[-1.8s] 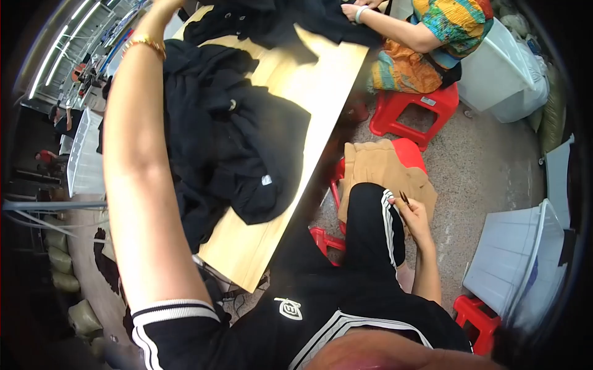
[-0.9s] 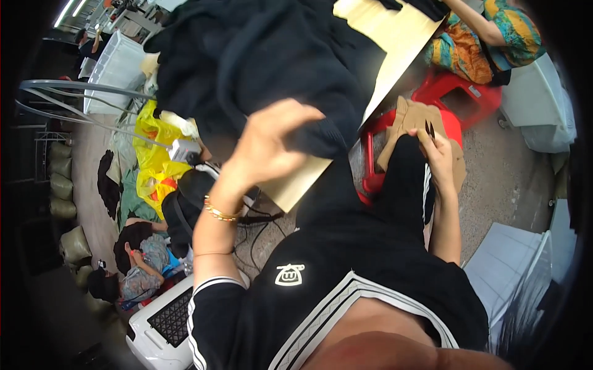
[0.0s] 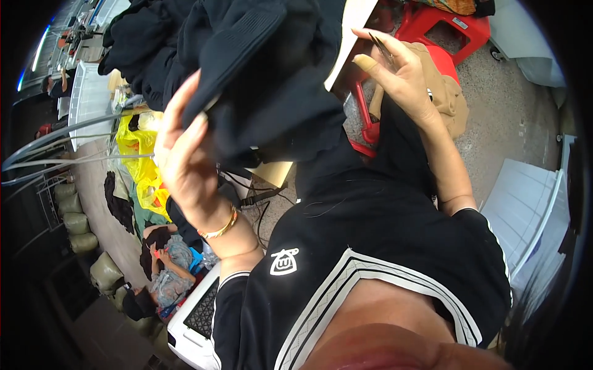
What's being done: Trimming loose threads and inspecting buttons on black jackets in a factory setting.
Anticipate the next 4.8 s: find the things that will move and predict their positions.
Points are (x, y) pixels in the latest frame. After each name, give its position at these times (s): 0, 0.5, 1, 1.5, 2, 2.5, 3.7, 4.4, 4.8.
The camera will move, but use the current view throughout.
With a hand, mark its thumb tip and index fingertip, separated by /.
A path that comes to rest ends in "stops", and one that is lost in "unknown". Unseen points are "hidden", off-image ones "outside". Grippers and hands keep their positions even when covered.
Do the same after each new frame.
black knit jacket with buttons: (259, 74) (260, 95) (270, 101) (263, 102) (250, 97) (248, 87) (253, 90) (278, 134) (282, 115)
small metal thread snips: (383, 51) (305, 66) (364, 74) (334, 76) (337, 71) (323, 81) (320, 80) hidden hidden
left hand: (198, 118)/(192, 76) (228, 125)/(219, 100) (248, 85)/(254, 67) (280, 100)/(261, 65) (282, 99)/(268, 75) (283, 97)/(268, 75) (297, 99)/(284, 73) (278, 111)/(263, 81) (268, 124)/(253, 94)
right hand: (357, 62)/(355, 32) (296, 76)/(270, 46) (325, 77)/(317, 20) (304, 88)/(296, 54) (305, 74)/(300, 72) (326, 89)/(315, 59) (329, 88)/(318, 61) (276, 63)/(279, 57) (282, 57)/(278, 31)

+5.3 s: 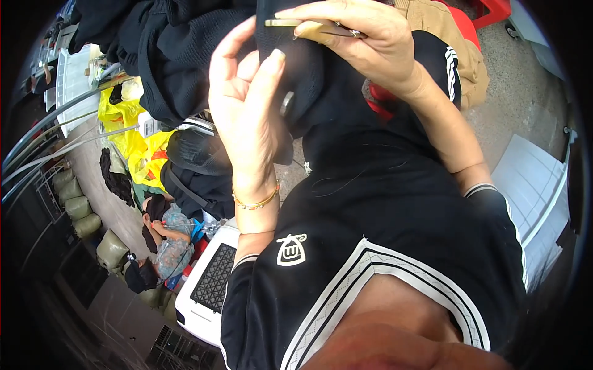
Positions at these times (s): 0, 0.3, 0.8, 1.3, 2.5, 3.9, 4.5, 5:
black knit jacket with buttons: (250, 51) (280, 51) (282, 62) (287, 63) (293, 67) (286, 72) (263, 75) (246, 72)
small metal thread snips: (341, 32) (344, 20) (354, 19) (334, 42) (336, 43) hidden hidden (335, 50)
left hand: (278, 60)/(248, 21) (270, 45)/(259, 14) (273, 38)/(269, 20) (269, 35)/(271, 22) (282, 45)/(278, 26) (275, 84)/(259, 34) (278, 98)/(262, 76) (266, 92)/(243, 53)
right hand: (309, 40)/(284, 7) (305, 28)/(290, 15) (317, 44)/(310, 2) (340, 57)/(322, 10) (345, 59)/(325, 22) (287, 1)/(290, 7) outside (297, 75)/(264, 27)

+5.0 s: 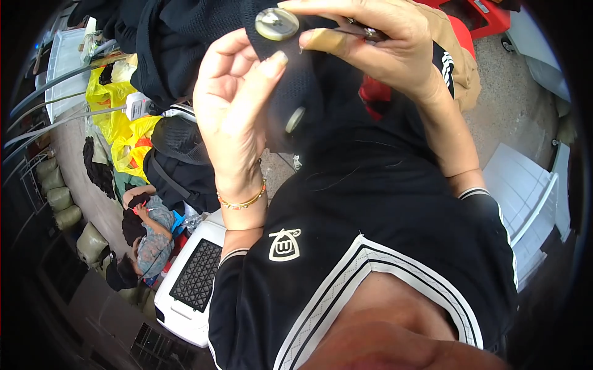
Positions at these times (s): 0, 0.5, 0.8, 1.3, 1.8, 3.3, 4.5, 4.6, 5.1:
black knit jacket with buttons: (259, 42) (277, 50) (288, 55) (291, 59) (300, 59) (289, 73) (253, 36) (261, 40) (265, 39)
small metal thread snips: (357, 30) (341, 29) (344, 25) (333, 41) (335, 42) hidden (341, 20) (337, 24) (346, 15)
left hand: (277, 66)/(256, 25) (254, 41)/(267, 14) (264, 37)/(274, 25) (266, 43)/(272, 29) (279, 46)/(278, 32) (215, 44)/(231, 13) (276, 57)/(234, 15) (283, 56)/(240, 8) (288, 49)/(268, 16)
right hand: (314, 50)/outside (311, 40)/(295, 15) (315, 40)/(302, 12) (343, 60)/(326, 12) (347, 58)/(327, 16) (283, 46)/(298, 31) (304, 43)/(281, 8) (300, 39)/(283, 15) (316, 30)/outside

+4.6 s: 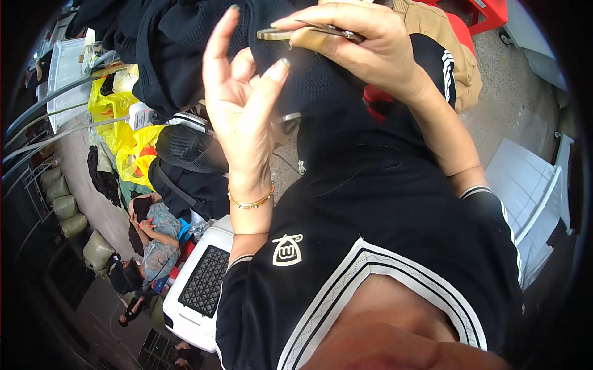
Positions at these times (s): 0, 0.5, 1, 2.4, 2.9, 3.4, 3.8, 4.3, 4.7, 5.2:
black knit jacket with buttons: (259, 51) (263, 49) (269, 48) (280, 55) (297, 57) (271, 65) (266, 65) (259, 59) (265, 63) (263, 72)
small metal thread snips: (334, 31) (342, 21) (325, 33) (323, 38) (325, 29) (302, 36) (299, 36) (274, 33) (282, 34) hidden
left hand: (282, 66)/(236, 19) (287, 58)/(264, 26) (292, 55)/(269, 20) (301, 58)/(284, 22) (279, 45)/(272, 19) (249, 48)/(243, 36) (241, 43)/(234, 40) (240, 40)/(235, 36) (238, 42)/(234, 40) (285, 105)/(278, 91)
right hand: (297, 47)/(279, 25) (313, 38)/(304, 6) (335, 51)/(321, 10) (340, 46)/(334, 20) (326, 46)/(315, 13) (298, 47)/(290, 22) (297, 42)/(292, 16) (287, 37)/(285, 19) (298, 43)/(297, 25) (299, 28)/(297, 11)

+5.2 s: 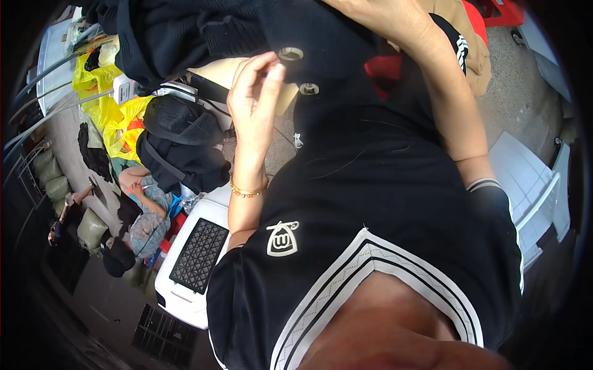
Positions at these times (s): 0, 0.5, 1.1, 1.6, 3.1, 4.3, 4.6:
black knit jacket with buttons: (259, 32) (262, 26) (266, 15) (273, 1) (282, 7) stops
small metal thread snips: hidden hidden (376, 3) outside (351, 2) outside outside
left hand: (282, 70)/(275, 55) (271, 67)/(272, 37) (263, 35)/(271, 2) (287, 19)/outside (299, 21)/outside (295, 20)/outside (296, 18)/outside
right hand: outside outside (334, 20)/outside (328, 3)/outside (358, 23)/outside unknown

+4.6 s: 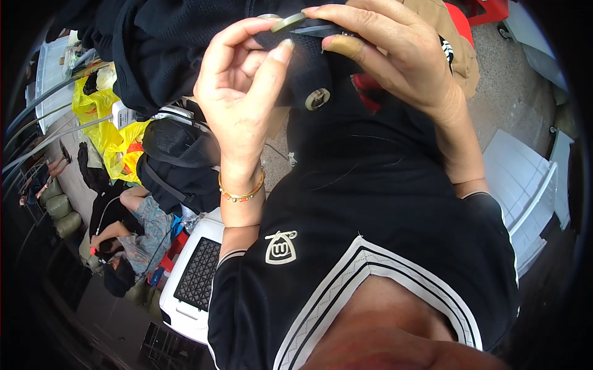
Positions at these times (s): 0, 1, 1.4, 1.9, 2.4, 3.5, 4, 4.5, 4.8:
black knit jacket with buttons: (267, 42) (269, 42) (269, 45) (269, 47) (273, 74) (232, 69) (222, 72) (229, 74) (233, 68)
small metal thread snips: (322, 30) (329, 36) (326, 36) (323, 36) (354, 41) hidden (277, 72) (272, 81) (280, 72)
left hand: (285, 53)/(264, 21) (287, 53)/(266, 21) (291, 54)/(270, 21) (286, 61)/(270, 26) (261, 67)/(254, 28) (221, 98)/(214, 59) (230, 106)/(212, 56) (228, 92)/(216, 58) (232, 83)/(229, 49)
right hand: (333, 47)/(322, 6) (331, 48)/(323, 9) (341, 57)/(332, 29) (332, 48)/(334, 28) (327, 55)/(311, 20) (243, 4)/(269, 6) (269, 96)/(246, 48) (296, 94)/(260, 57) (305, 82)/(271, 48)

